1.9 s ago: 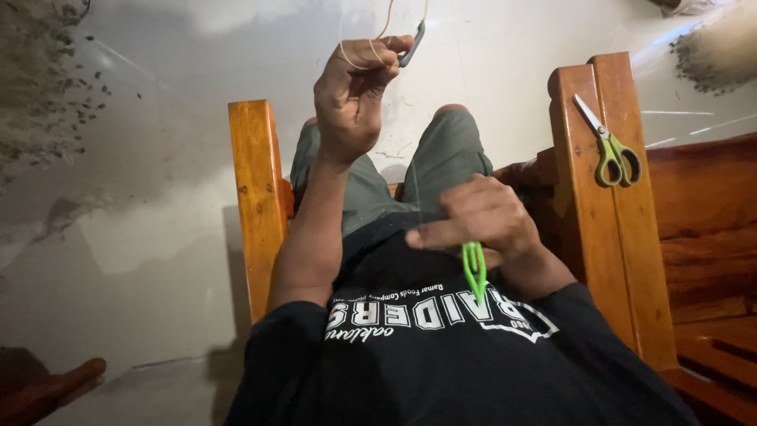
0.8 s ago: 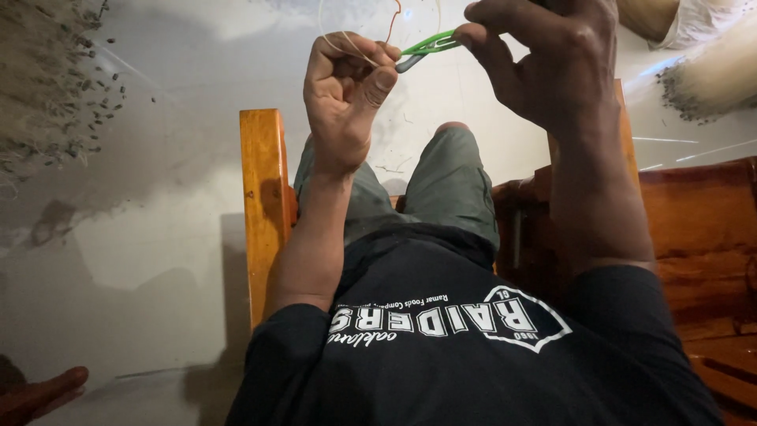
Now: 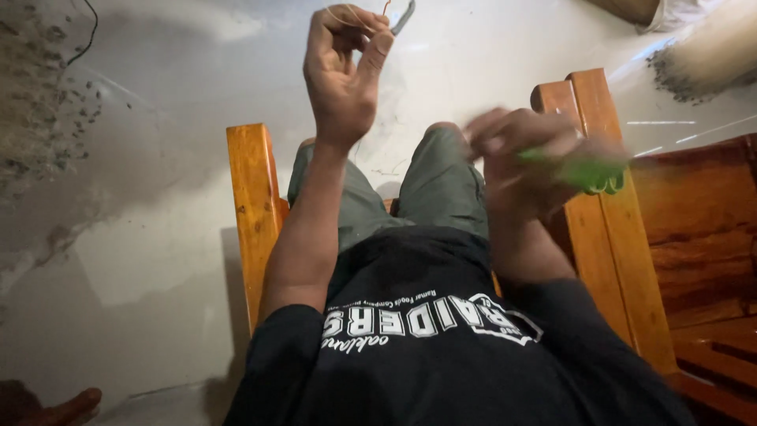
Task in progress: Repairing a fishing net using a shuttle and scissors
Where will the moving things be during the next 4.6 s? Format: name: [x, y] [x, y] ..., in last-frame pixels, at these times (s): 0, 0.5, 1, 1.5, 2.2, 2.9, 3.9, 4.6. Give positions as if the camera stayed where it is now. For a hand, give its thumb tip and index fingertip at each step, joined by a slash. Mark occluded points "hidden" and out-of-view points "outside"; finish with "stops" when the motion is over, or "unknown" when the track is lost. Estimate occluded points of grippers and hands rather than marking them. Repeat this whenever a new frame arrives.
green netting shuttle: [568, 169] [415, 169] [441, 113] [495, 60] [494, 85] [454, 114] [394, 56] [425, 304]
fishing net with weighted line: [395, 24] [399, 39] [409, 55] [417, 79] [429, 84] [393, 40] [397, 14] [368, 31]
left hand: [386, 37]/[372, 27] [383, 54]/[370, 43] [396, 69]/[386, 58] [400, 83]/[397, 73] [422, 80]/[402, 73] [377, 63]/[375, 51] [404, 83]/[397, 56] [367, 71]/[346, 48]
right hand: [519, 127]/[555, 115] [404, 178]/[409, 199] [423, 128]/[423, 143] [443, 78]/[434, 76] [445, 90]/[438, 85] [432, 123]/[418, 109] [384, 56]/[379, 37] [399, 308]/[396, 304]

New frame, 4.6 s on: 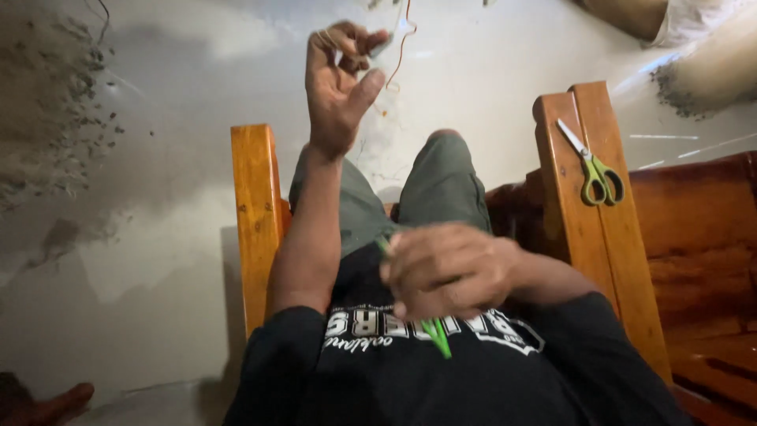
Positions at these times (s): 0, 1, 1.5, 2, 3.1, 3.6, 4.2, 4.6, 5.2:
green netting shuttle: [426, 314] [400, 61] [576, 94] [417, 224] [456, 215] [489, 197] [475, 78] [442, 31] [405, 45]
fishing net with weighted line: [378, 45] [381, 69] [388, 49] [385, 73] [406, 54] [421, 51] [397, 47] [397, 46] [398, 11]
left hand: [376, 82]/[357, 60] [362, 77]/[357, 66] [378, 71]/[376, 63] [362, 94]/[368, 91] [401, 77]/[375, 75] [419, 67]/[395, 53] [361, 32]/[365, 39] [352, 25]/[353, 56] [401, 53]/[404, 41]
right hand: [400, 316]/[397, 312] [405, 70]/[409, 52] [563, 125]/[587, 82] [399, 215]/[384, 192] [421, 205]/[405, 196] [461, 179]/[449, 166] [491, 68]/[477, 37] [448, 17]/[456, 15] [420, 50]/[420, 4]

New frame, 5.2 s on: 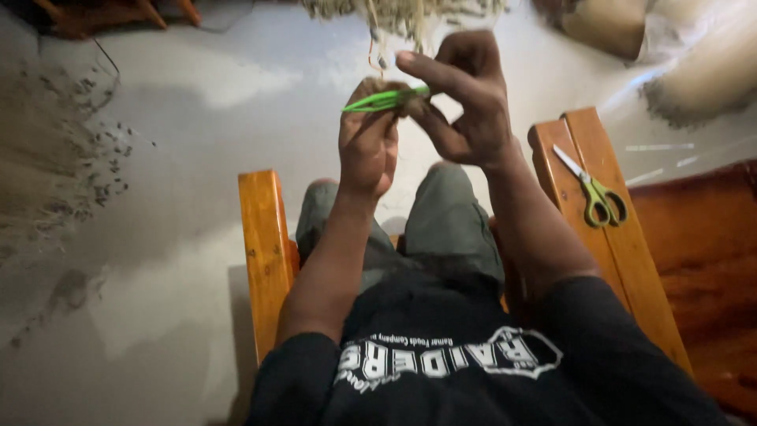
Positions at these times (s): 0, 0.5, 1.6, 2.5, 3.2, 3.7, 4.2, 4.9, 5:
green netting shuttle: [396, 98] [519, 57] [514, 110] [442, 238] [411, 99] [424, 112] [478, 161] [470, 236] [481, 175]
fishing net with weighted line: [388, 65] [424, 64] [371, 84] [370, 87] [376, 118] [404, 75] [397, 75] [414, 84] [416, 97]
left hand: [394, 101]/[395, 91] [442, 86]/[437, 97] [332, 74]/[343, 84] [361, 109]/[351, 109] [340, 99]/[346, 125] [405, 86]/[407, 104] [372, 79]/[374, 87] [417, 112]/[396, 106] [390, 101]/[387, 114]
right hand: [411, 101]/[407, 63] [528, 55]/[518, 54] [512, 114]/[498, 115] [412, 233]/[395, 233] [411, 94]/[414, 82] [422, 125]/[423, 98] [463, 172]/[457, 158] [456, 229]/[436, 212] [494, 178]/[458, 162]

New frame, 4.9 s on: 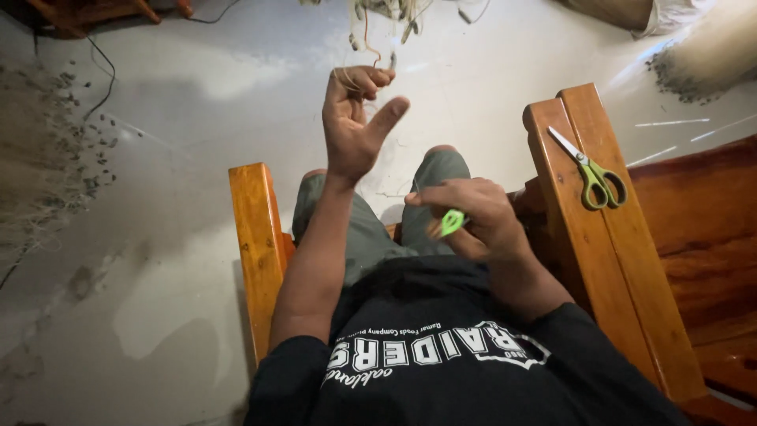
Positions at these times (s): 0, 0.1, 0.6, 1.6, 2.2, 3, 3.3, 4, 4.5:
green netting shuttle: [452, 221] [462, 158] [423, 90] [485, 137] [589, 175] [683, 165] [562, 156] [369, 130] [367, 135]
fishing net with weighted line: [389, 65] [393, 79] [393, 103] [394, 58] [449, 66] [581, 65] [575, 63] [376, 70] [381, 70]
left hand: [394, 95]/[373, 90] [366, 85]/[364, 98] [354, 89]/[361, 116] [390, 79]/[381, 81] [463, 80]/[440, 95] [628, 186]/[622, 99] [620, 147]/[613, 96] [339, 90]/[336, 83] [348, 90]/[346, 83]
right hand: [437, 215]/[417, 199] [473, 161]/[440, 146] [426, 86]/[428, 75] [465, 152]/[463, 139] [535, 167]/[528, 156] [651, 167]/[625, 159] [586, 175]/[556, 185] [598, 146]/[601, 129] [599, 189]/[598, 164]

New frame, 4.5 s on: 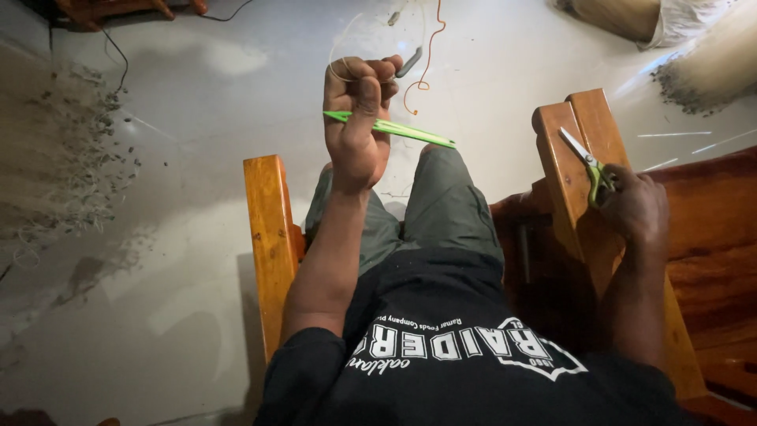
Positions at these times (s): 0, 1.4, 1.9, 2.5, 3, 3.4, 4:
green netting shuttle: [388, 128] [417, 152] [416, 148] [298, 91] [105, 41] [395, 59] [473, 44]
green-handled scissors: [594, 169] [519, 95] [522, 83] [597, 144] [578, 150] [613, 13] [613, 13]
fishing net with weighted line: [405, 65] [435, 96] [439, 91] outside outside outside outside
left hand: [372, 84]/[370, 77] [418, 104]/[422, 102] [420, 98]/[424, 95] [264, 38]/[264, 36] outside outside/[389, 5] [418, 19]/[422, 32]
right hand: [605, 193]/[605, 168] [532, 97]/[526, 69] [537, 81]/[528, 61] [587, 161]/[600, 166] [599, 161]/[602, 159] [408, 73]/[399, 32] [463, 32]/[438, 52]

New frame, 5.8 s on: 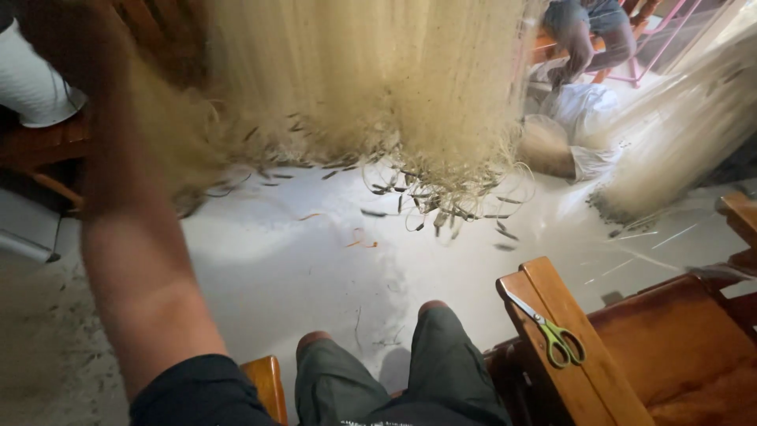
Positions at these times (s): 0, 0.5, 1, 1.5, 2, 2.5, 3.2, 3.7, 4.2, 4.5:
green netting shuttle: hidden hidden [613, 299] [589, 306] [585, 301] [542, 277] [502, 264] [496, 291] [519, 284] [495, 255]
fishing net with weighted line: [367, 89] [338, 125] [287, 190] [358, 159] [386, 145] [393, 152] [306, 186] [285, 162] [350, 149] [375, 138]

